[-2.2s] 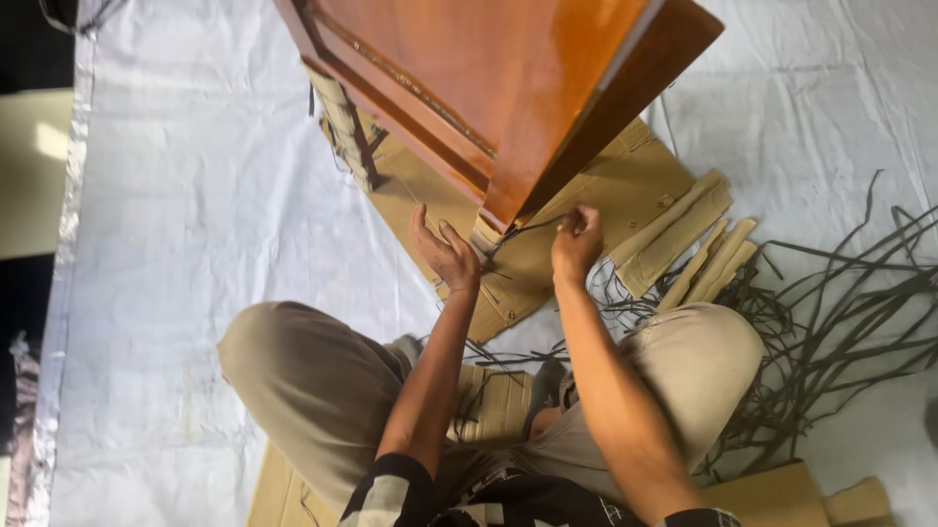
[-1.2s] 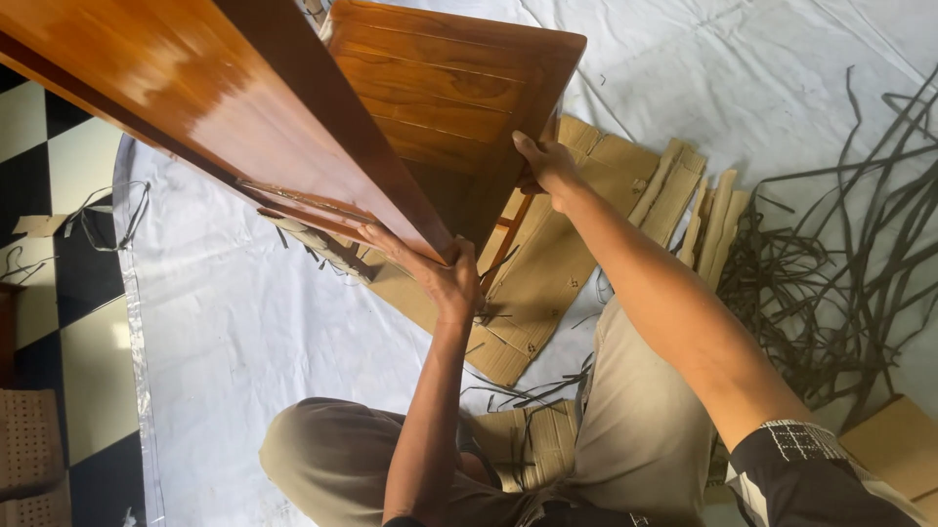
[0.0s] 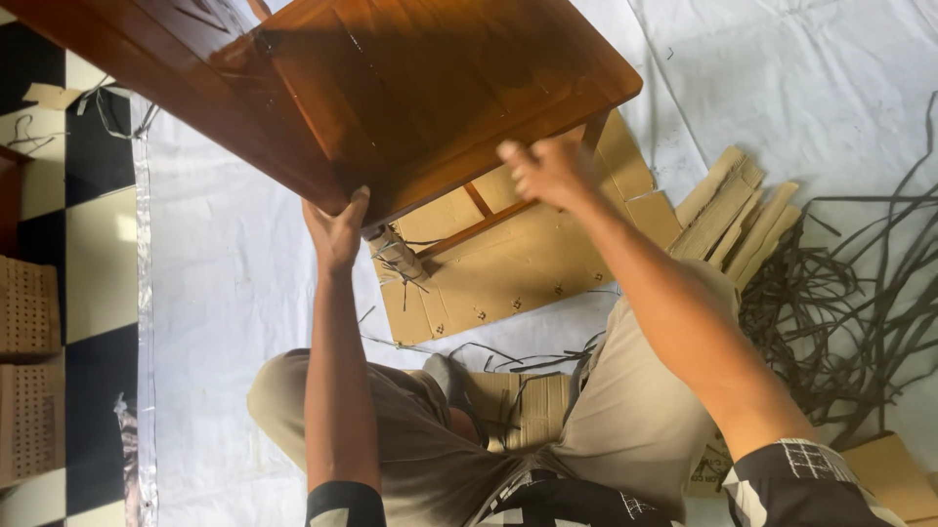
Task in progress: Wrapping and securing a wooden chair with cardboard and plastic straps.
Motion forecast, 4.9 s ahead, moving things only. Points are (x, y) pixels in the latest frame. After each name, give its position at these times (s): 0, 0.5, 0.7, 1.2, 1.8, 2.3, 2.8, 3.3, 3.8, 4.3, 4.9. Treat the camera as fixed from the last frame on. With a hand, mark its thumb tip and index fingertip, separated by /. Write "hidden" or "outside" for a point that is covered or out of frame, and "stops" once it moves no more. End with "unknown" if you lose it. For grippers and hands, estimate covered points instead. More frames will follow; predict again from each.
varnished wooden chair: (396, 102) (387, 103) (394, 104) (413, 114) (441, 130) (460, 174) stops
folded cardboard strip: (739, 231) (739, 231) (739, 231) (739, 231) (739, 231) (739, 231) (739, 231) (774, 247) (689, 282) (592, 315) (525, 308)
left hand: (363, 202)/(335, 167) (351, 193)/(340, 187) (351, 191)/(339, 186) (340, 177)/(324, 170) (416, 242)/(371, 247) (546, 305)/(545, 299) (547, 379)/(548, 372) (532, 379)/(535, 374) (535, 362)/(538, 358) (549, 338)/(540, 329) (485, 302)/(483, 308)
right hand: (507, 146)/(519, 176) (615, 69)/(606, 88) (623, 82)/(614, 101) (637, 132)/(628, 148) (673, 156)/(657, 167) (642, 252)/(636, 257) (659, 306)/(670, 305) (696, 299)/(699, 296) (623, 317)/(615, 323) (537, 349)/(543, 345) (556, 314)/(556, 291)

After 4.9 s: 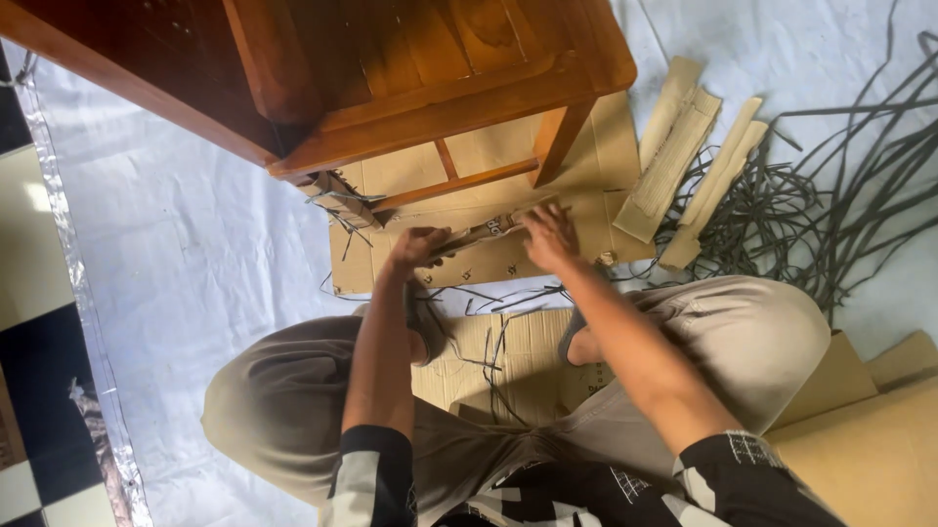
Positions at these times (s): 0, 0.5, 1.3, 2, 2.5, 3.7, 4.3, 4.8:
folded cardboard strip: (484, 230) (473, 198) (469, 191) (466, 197) (460, 198) (469, 205) (484, 190) (484, 190)
left hand: (449, 232)/(449, 238) (444, 220)/(444, 205) (419, 199)/(422, 199) (434, 227)/(425, 201) (428, 226)/(420, 217) (433, 240)/(414, 202) (534, 268)/(539, 266) (537, 286)/(542, 286)
right hand: (523, 237)/(523, 215) (522, 195)/(513, 184) (516, 192)/(494, 163) (505, 199)/(496, 180) (502, 200)/(499, 186) (510, 213)/(505, 177) (593, 257)/(597, 244) (640, 271)/(646, 262)

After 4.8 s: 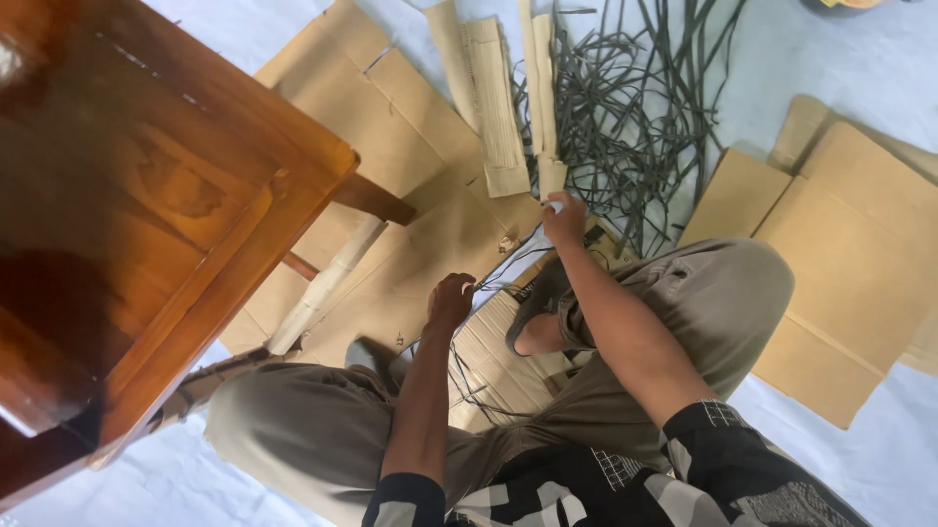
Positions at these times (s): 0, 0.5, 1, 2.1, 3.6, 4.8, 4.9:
folded cardboard strip with flap: (547, 105) (548, 108) (486, 139) (443, 162) stops
bunch of black plastic straps: hidden hidden hidden (600, 169) (623, 169) (508, 208) (492, 235)
right hand: (547, 210)/(549, 197) (550, 187)/(556, 186) (491, 230)/(495, 217) (579, 203)/(575, 201) (622, 172)/(623, 187) (503, 231)/(496, 222) (485, 257)/(477, 250)

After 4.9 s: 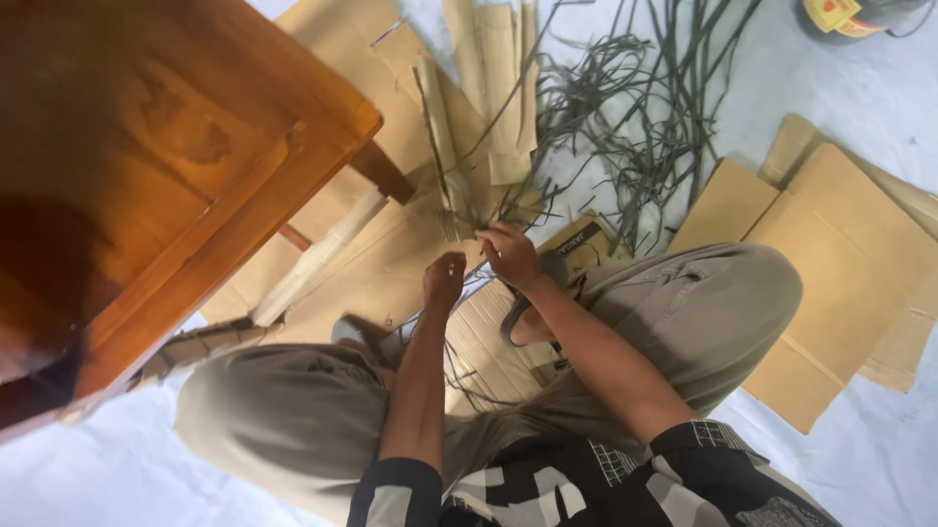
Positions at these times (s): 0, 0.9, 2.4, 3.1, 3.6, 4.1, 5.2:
bunch of black plastic straps: (491, 217) (474, 247) (489, 248) (483, 252) (469, 256) (468, 279) (504, 230)
single black plastic strap: hidden hidden hidden hidden hidden (481, 235) (464, 270)
left hand: (461, 257)/(463, 256) (467, 251)/(461, 252) (453, 295)/(444, 276) (454, 266)/(456, 260) (461, 254)/(458, 241) (470, 288)/(471, 281) (452, 260)/(451, 266)
right hand: (483, 238)/(475, 231) (479, 229)/(482, 223) (543, 184)/(555, 167) (494, 243)/(492, 239) (464, 226)/(467, 232) (484, 193)/(487, 197) (466, 279)/(476, 282)

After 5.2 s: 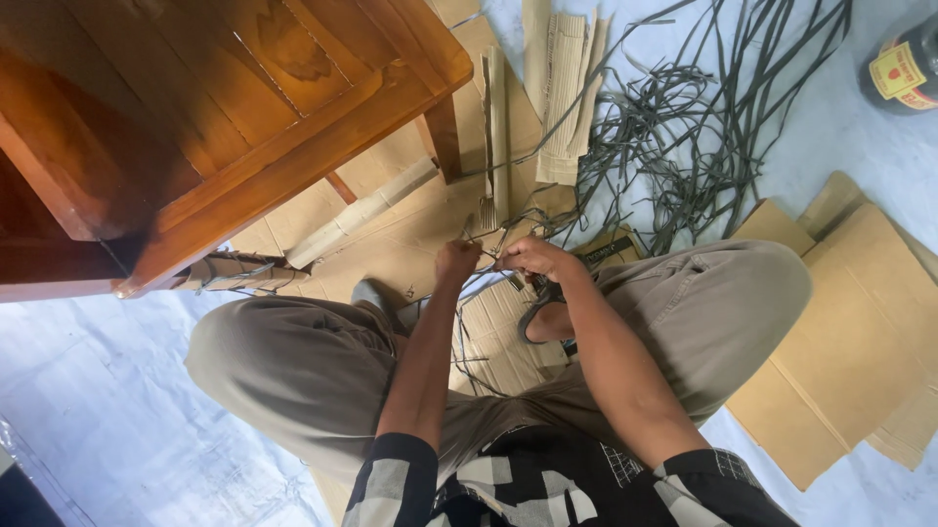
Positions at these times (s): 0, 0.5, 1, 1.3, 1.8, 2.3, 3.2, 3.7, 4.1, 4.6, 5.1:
folded cardboard strip: (362, 212) (362, 212) (364, 225) (364, 224) (359, 237) hidden hidden (354, 234) (354, 238) stops
single black plastic strap: (491, 258) (475, 281) (456, 258) (457, 237) (450, 212) (443, 236) (450, 244) (436, 202) (433, 187) hidden hidden
left hand: (479, 247)/(476, 254) (418, 206)/(406, 175) (418, 206)/(406, 185) (421, 206)/(410, 195) (424, 203)/(417, 203) (421, 197)/(423, 188) (417, 174)/(413, 174) (418, 181)/(412, 187) (419, 187)/(421, 186) (418, 192)/(421, 190) (420, 198)/(423, 192)
right hand: (495, 263)/(503, 269) (489, 307)/(490, 307) (463, 284)/(470, 286) (465, 248)/(467, 258) (445, 208)/(450, 221) (434, 194)/(446, 201) (430, 195)/(432, 215) (437, 205)/(432, 206) (431, 177)/(434, 188) (416, 166)/(422, 174) (413, 167)/(419, 168)

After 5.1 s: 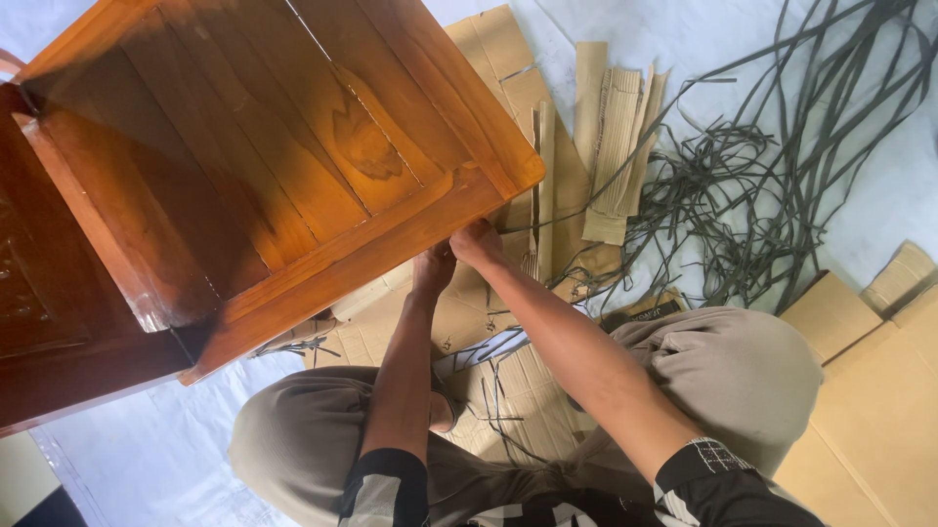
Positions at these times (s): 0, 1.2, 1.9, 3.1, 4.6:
single black plastic strap: hidden (478, 250) (480, 253) (463, 266) (468, 239)
left hand: (456, 247)/(459, 241) (467, 231)/(460, 240) (464, 229)/(454, 239) (465, 241)/(467, 231) (467, 242)/(459, 241)
right hand: (453, 219)/(459, 219) (481, 262)/(482, 242) (473, 256)/(474, 257) (465, 266)/(454, 253) (467, 250)/(466, 248)

